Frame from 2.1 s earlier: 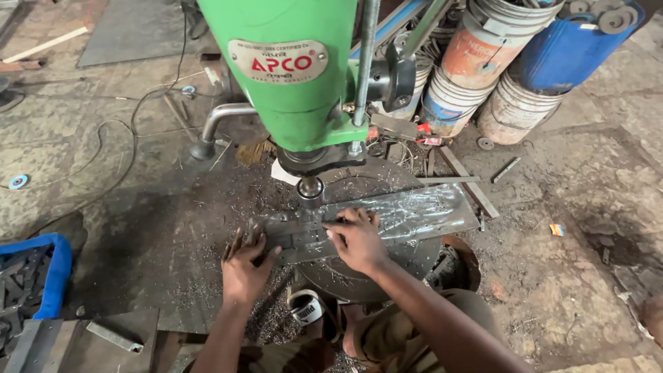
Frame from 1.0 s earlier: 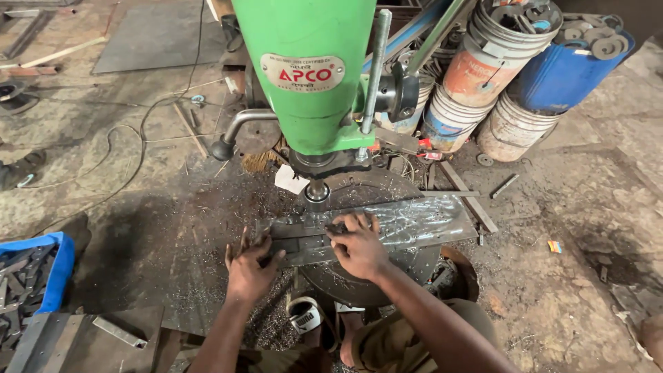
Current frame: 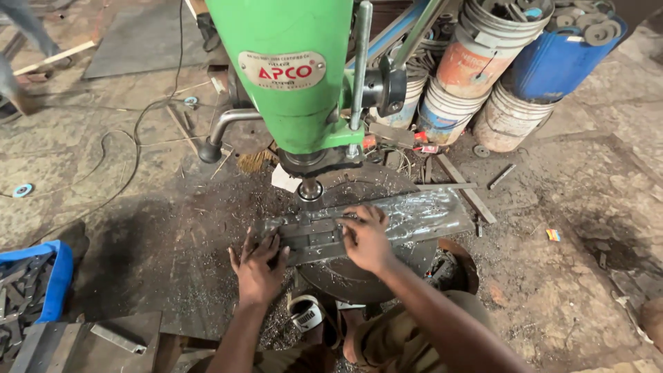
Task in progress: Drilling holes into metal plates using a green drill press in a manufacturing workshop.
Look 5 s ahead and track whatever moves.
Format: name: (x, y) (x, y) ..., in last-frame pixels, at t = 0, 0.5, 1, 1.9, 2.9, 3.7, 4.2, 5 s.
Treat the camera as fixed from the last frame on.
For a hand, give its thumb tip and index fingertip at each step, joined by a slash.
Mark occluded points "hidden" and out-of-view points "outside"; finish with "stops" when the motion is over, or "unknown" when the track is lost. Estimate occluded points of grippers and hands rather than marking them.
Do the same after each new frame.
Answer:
right hand: (346, 232)/(339, 222) (342, 240)/(340, 233) (341, 246)/(339, 227) (340, 240)/(340, 229) stops

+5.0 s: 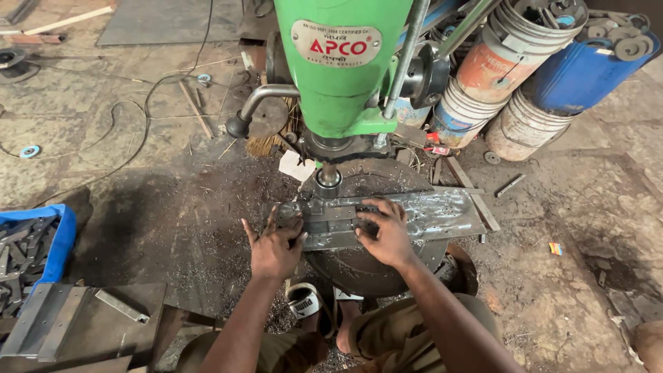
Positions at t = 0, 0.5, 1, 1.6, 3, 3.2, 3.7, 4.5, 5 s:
drill press feed lever: (465, 27) (465, 27) (465, 27) (465, 27) (465, 27) (465, 27) (465, 27) (468, 22) (419, 151)
right hand: (358, 234)/(359, 219) (362, 233)/(359, 220) (355, 233)/(356, 215) (354, 233)/(354, 215) (357, 233)/(359, 215) (357, 235)/(360, 217) (358, 232)/(359, 216) (605, 101)/(592, 108) (404, 204)/(431, 165)

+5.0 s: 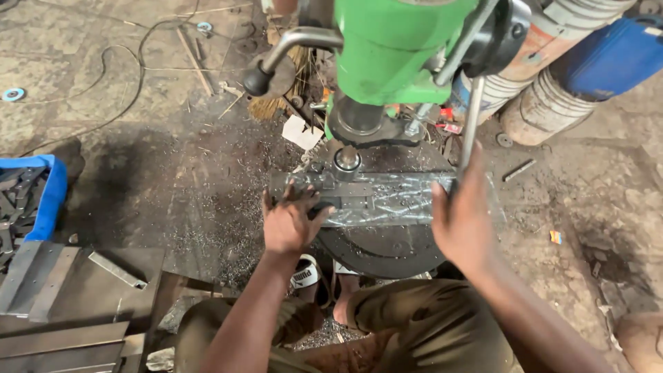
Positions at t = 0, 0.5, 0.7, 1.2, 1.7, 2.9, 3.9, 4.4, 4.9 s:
drill press feed lever: (471, 130) (460, 100) (459, 98) (459, 98) (458, 96) (461, 97) hidden hidden hidden
right hand: (436, 187)/(476, 147) (425, 127)/(427, 124) (425, 118)/(424, 110) (422, 117)/(421, 112) (424, 115)/(421, 112) (440, 84)/(436, 90) (444, 72)/(450, 61) (439, 72)/(445, 61) (429, 111)/(433, 104)

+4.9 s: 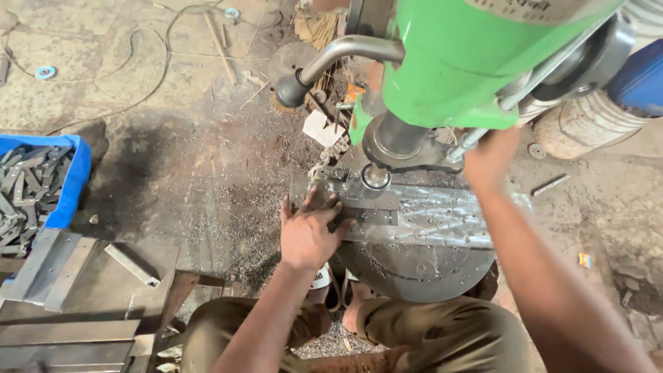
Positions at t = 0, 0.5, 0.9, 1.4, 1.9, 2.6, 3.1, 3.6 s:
small flat steel plate: (368, 203) (371, 218) (371, 218) (371, 218) (365, 230) (367, 232) (422, 236) (416, 249)
left hand: (353, 223)/(340, 205) (345, 261)/(331, 230) (420, 339)/(429, 318) (330, 345)/(328, 336) (325, 348)/(328, 347) (327, 344)/(326, 345) (329, 351)/(328, 349) (326, 354)/(326, 348)
right hand: (469, 125)/(475, 118) outside outside/(457, 338) (438, 241)/(439, 225) (396, 230)/(390, 218) (391, 242)/(392, 225) (447, 248)/(443, 228) (433, 253)/(438, 244)

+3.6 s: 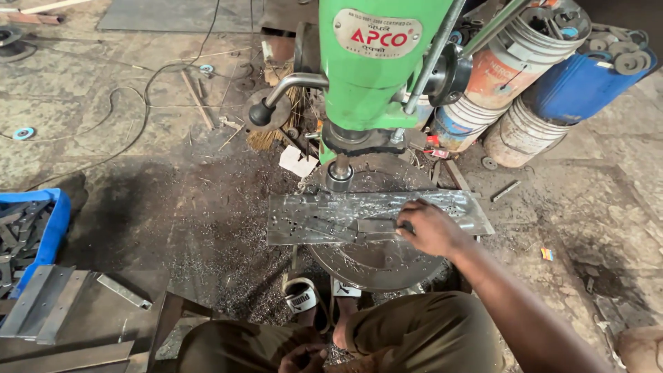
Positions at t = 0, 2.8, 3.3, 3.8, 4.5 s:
small flat steel plate: (381, 226) hidden hidden (113, 306) (291, 332)
small flat steel plate: (63, 305) (67, 263) (71, 257) (177, 288) (340, 332)
left hand: (323, 353)/(322, 349) (101, 288)/(73, 285) (83, 288)/(71, 279) (157, 314)/(145, 308) (293, 334)/(309, 322)

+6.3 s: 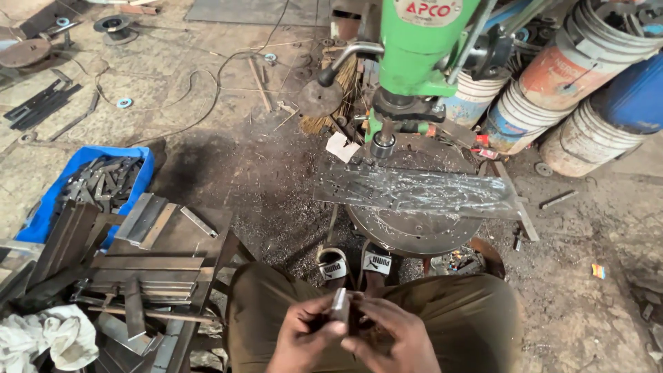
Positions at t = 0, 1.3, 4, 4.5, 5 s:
small flat steel plate: (338, 307) (321, 335) (152, 209) (154, 206) (151, 203)
small flat steel plate: (344, 308) (325, 332) (155, 207) (157, 203) (154, 200)
left hand: (344, 327)/(349, 300) (294, 325)/(326, 303) (166, 230)/(149, 226) (168, 229)/(146, 219) (167, 224)/(156, 225)
right hand: (353, 345)/(356, 303) (358, 362)/(359, 355) unknown

